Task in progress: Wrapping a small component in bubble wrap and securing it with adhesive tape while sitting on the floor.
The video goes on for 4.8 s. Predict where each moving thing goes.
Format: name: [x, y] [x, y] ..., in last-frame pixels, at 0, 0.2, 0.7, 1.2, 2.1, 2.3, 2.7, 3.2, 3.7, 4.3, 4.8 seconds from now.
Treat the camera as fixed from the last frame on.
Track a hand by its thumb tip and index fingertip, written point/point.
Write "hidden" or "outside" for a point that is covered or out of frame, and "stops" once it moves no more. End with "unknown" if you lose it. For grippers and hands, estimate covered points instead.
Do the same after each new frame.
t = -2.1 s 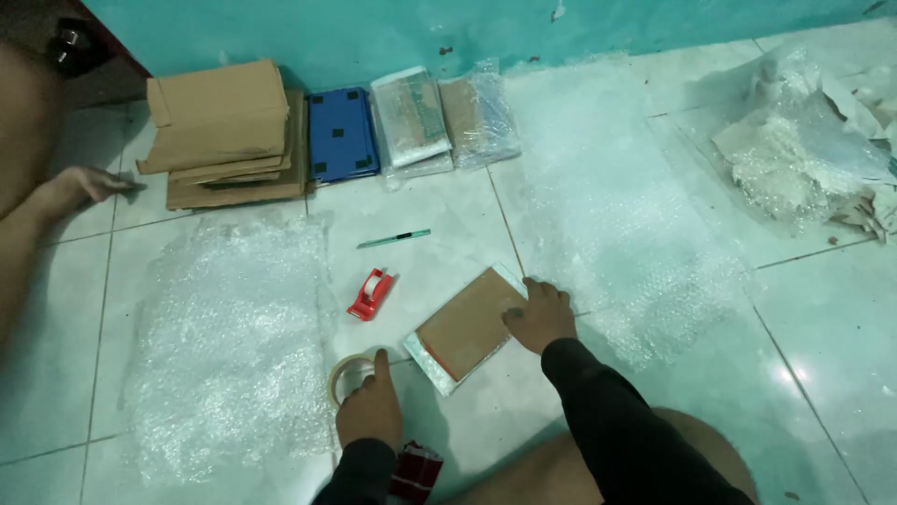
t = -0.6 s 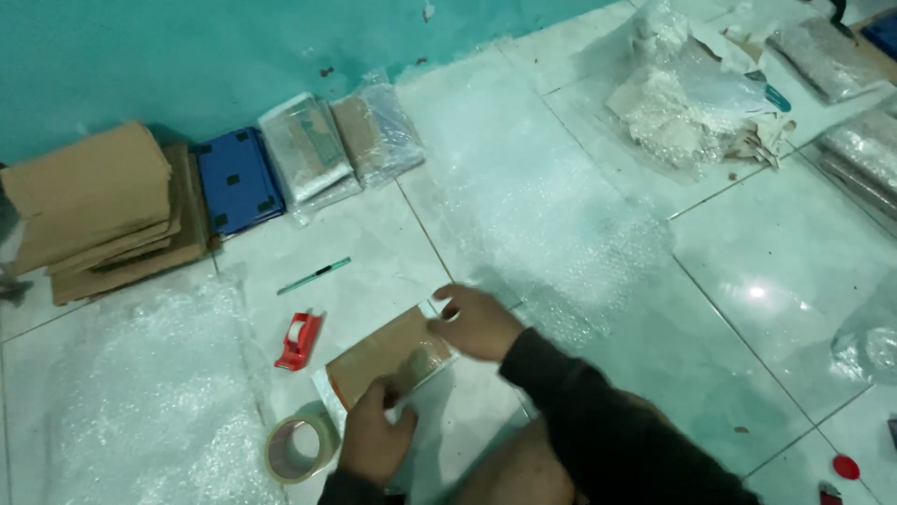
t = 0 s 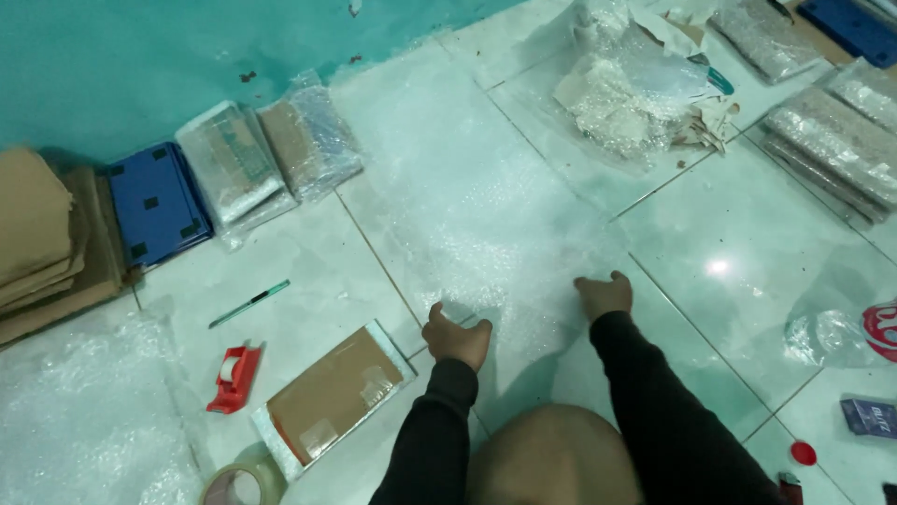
bubble wrap sheet: [498, 238] [495, 242] [503, 246] [502, 244] [494, 237] [494, 236] [488, 228] [489, 222] [506, 256] [342, 353] outside
bubble wrap sheet: hidden hidden hidden hidden [622, 300] [615, 292] [602, 272] [605, 267] hidden hidden [533, 294]
left hand: [480, 324]/[438, 306] [481, 320]/[440, 307] [498, 315]/[470, 308] [488, 322]/[443, 306] [452, 323]/[439, 309] [452, 329]/[440, 315] [483, 315]/[450, 312] [514, 293]/[476, 302] [500, 280]/[509, 293] [85, 437]/outside outside
right hand: [582, 278]/[620, 276] [605, 271]/[619, 271] [569, 309]/[571, 303] [577, 302]/[572, 302] [657, 270]/[650, 271] [640, 275]/[633, 271] [605, 281]/[647, 263] [632, 278]/[641, 268] [591, 315]/[592, 326] [527, 351]/[540, 299] [468, 294]/[491, 241]

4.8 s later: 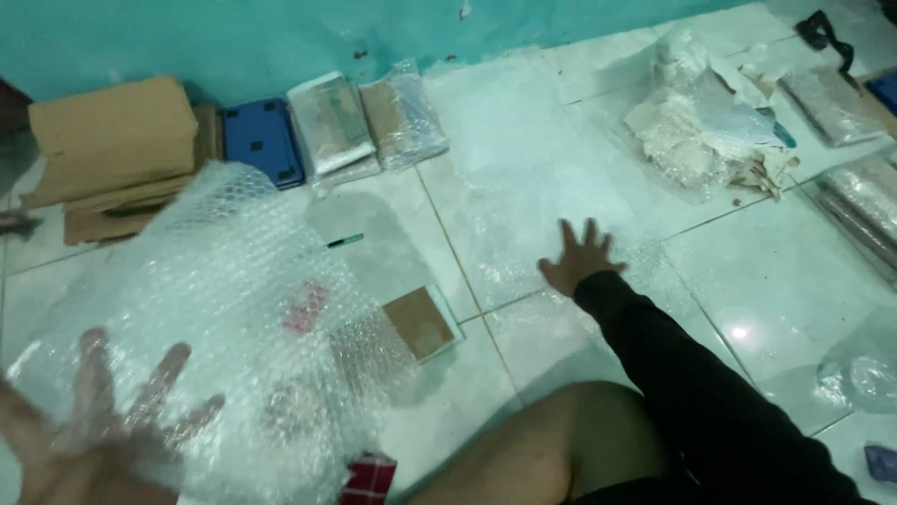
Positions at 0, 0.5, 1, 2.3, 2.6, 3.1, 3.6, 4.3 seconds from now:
cardboard-covered flat package: [399, 334] [387, 340] [343, 340] stops
bubble wrap sheet: [224, 337] [119, 405] [79, 379] [32, 373] [37, 376] [40, 374] [59, 373] [79, 376]
bubble wrap sheet: [589, 281] [628, 280] stops
red tape dispenser: [306, 307] [306, 307] [306, 307] [296, 305] [287, 280] [275, 256] [280, 247] [269, 250]
green pen-style cutter: [336, 243] [336, 243] [336, 243] [336, 243] [336, 243] [309, 222] [291, 216] [275, 229]
left hand: [129, 429]/outside [112, 454]/outside [30, 450]/outside [48, 406]/outside [46, 411]/outside [55, 406]/outside [76, 403]/outside [95, 411]/outside
right hand: [538, 261]/[565, 219] [422, 343]/[460, 323] [376, 267]/[376, 249] [267, 301]/[321, 269] [274, 298]/[295, 249] [264, 246]/[307, 215] [264, 275]/[284, 230] [399, 319]/[418, 276]

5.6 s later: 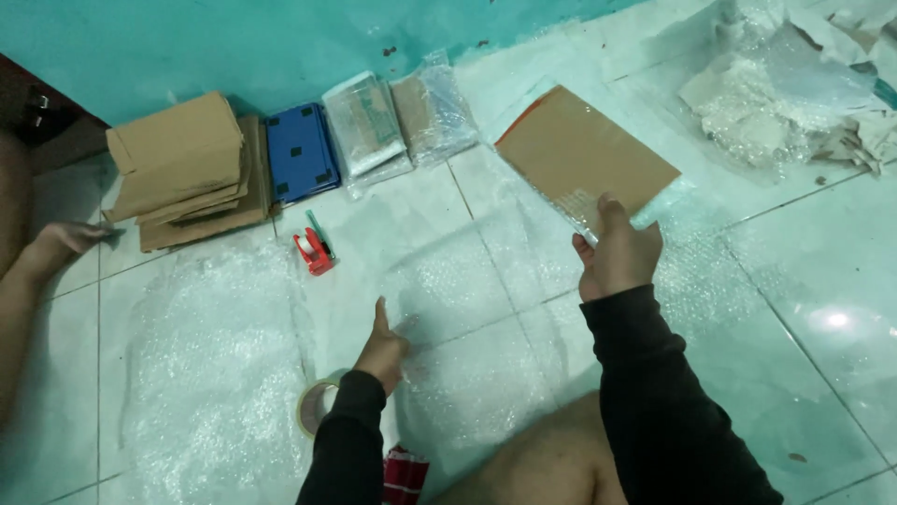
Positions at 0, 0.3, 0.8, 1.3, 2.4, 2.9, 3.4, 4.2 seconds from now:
cardboard-covered flat package: [586, 157] [576, 165] [436, 183] [329, 167] [284, 198] [269, 185] [391, 241] [340, 222]
bubble wrap sheet: [476, 330] [470, 334] [462, 336] [448, 340] [437, 339] [440, 344] stops
left hand: [408, 348]/[379, 301] [414, 356]/[384, 332] [375, 294]/[373, 317] [377, 271]/[365, 272] [491, 361]/[449, 316] [438, 325]/[395, 301] [393, 307]/[365, 300] [384, 299]/[351, 289]
right hand: [604, 194]/[626, 198] [586, 200]/[605, 200] [569, 204]/[592, 209] [558, 206]/[579, 213] [515, 219]/[535, 209] [478, 234]/[497, 224] [462, 256]/[496, 239] [440, 260]/[471, 243]

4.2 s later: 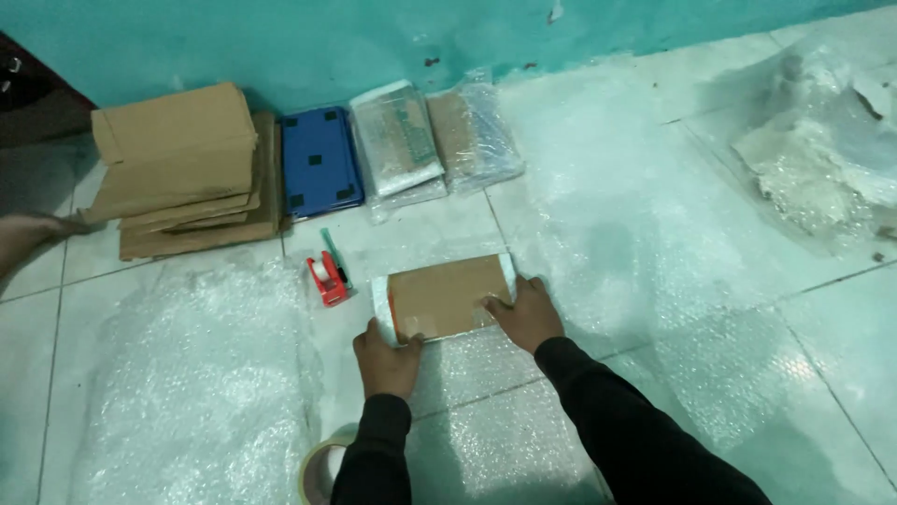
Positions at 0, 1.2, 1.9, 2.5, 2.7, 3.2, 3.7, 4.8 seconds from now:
left hand: [417, 338]/[376, 320] [419, 339]/[376, 328] [420, 340]/[376, 327] [420, 340]/[377, 328] [420, 340]/[377, 330] [420, 343]/[377, 330] [486, 349]/[464, 307] [440, 335]/[410, 283]
right hand: [486, 300]/[517, 280] [483, 303]/[517, 289] [485, 307]/[517, 292] [484, 309]/[517, 293] [485, 308]/[518, 294] [484, 310]/[518, 296] [456, 257]/[458, 225] [464, 304]/[457, 300]

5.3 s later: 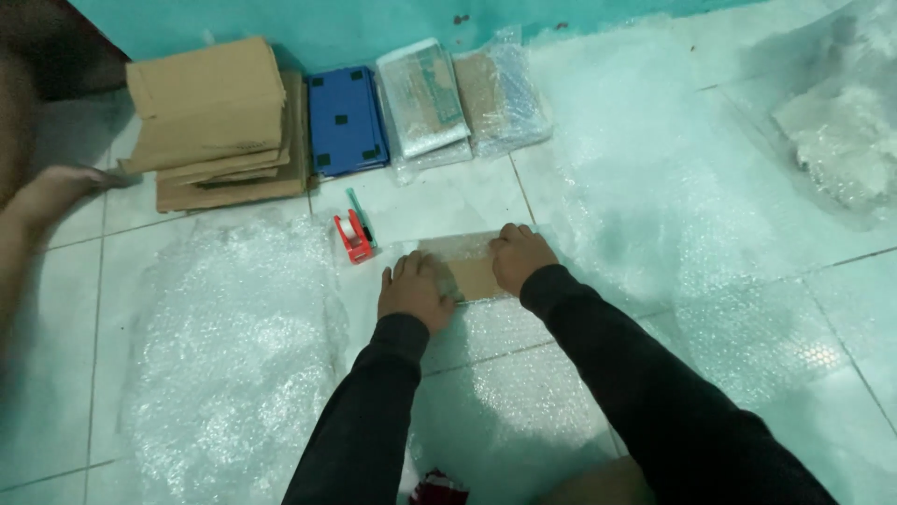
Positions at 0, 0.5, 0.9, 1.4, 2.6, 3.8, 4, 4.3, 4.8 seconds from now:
cardboard-covered flat package: [460, 268] [480, 286] stops
red tape dispenser: [353, 236] [353, 236] [353, 236] [361, 249] [437, 367] [425, 368] stops
left hand: [447, 301]/[429, 260] [392, 458]/[341, 392] [370, 375]/[333, 343] [346, 329]/[334, 312] [463, 404]/[413, 346] [448, 421]/[382, 337] [448, 420]/[383, 336] [450, 423]/[384, 337] [453, 416]/[379, 338]
right hand: [497, 255]/[494, 247] [439, 385]/[438, 358] [446, 358]/[456, 339] [359, 273]/[385, 267] [469, 386]/[467, 396] [459, 414]/[456, 427] stops

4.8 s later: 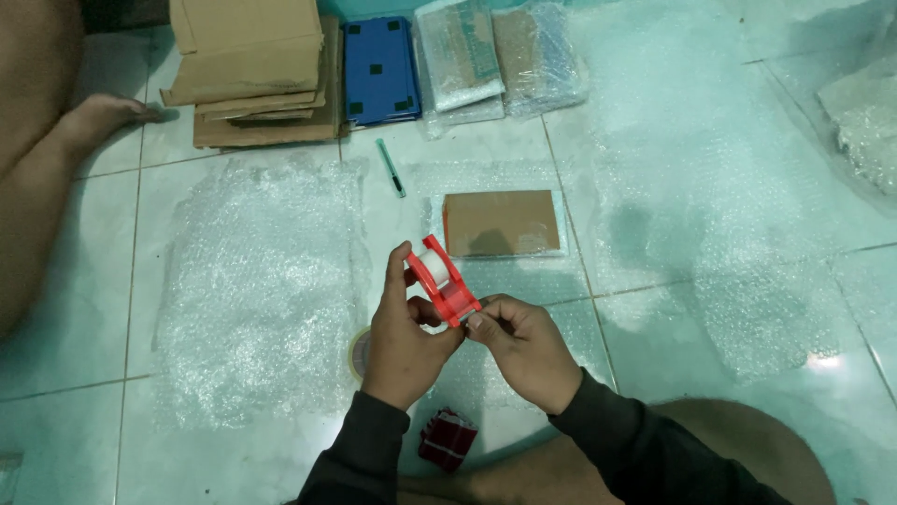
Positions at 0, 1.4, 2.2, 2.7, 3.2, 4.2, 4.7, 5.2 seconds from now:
bubble wrap sheet: [507, 281] [507, 281] [507, 281] [507, 281] [507, 281] [514, 293] [516, 299] [517, 307]
red tape dispenser: [442, 281] [442, 281] [436, 281] [434, 282] [431, 279] [382, 240] stops
left hand: [467, 321]/[403, 248] [464, 329]/[400, 247] [457, 300]/[397, 254] [455, 300]/[395, 259] [448, 289]/[391, 257] [453, 294]/[427, 266] [463, 301]/[446, 274] [499, 247]/[478, 196]
right hand: [473, 316]/[470, 337] [473, 312]/[472, 333] [465, 319]/[472, 327] [464, 315]/[471, 323] [452, 336]/[489, 265] [487, 169]/[481, 109] [518, 187]/[491, 154] [519, 211]/[511, 175]

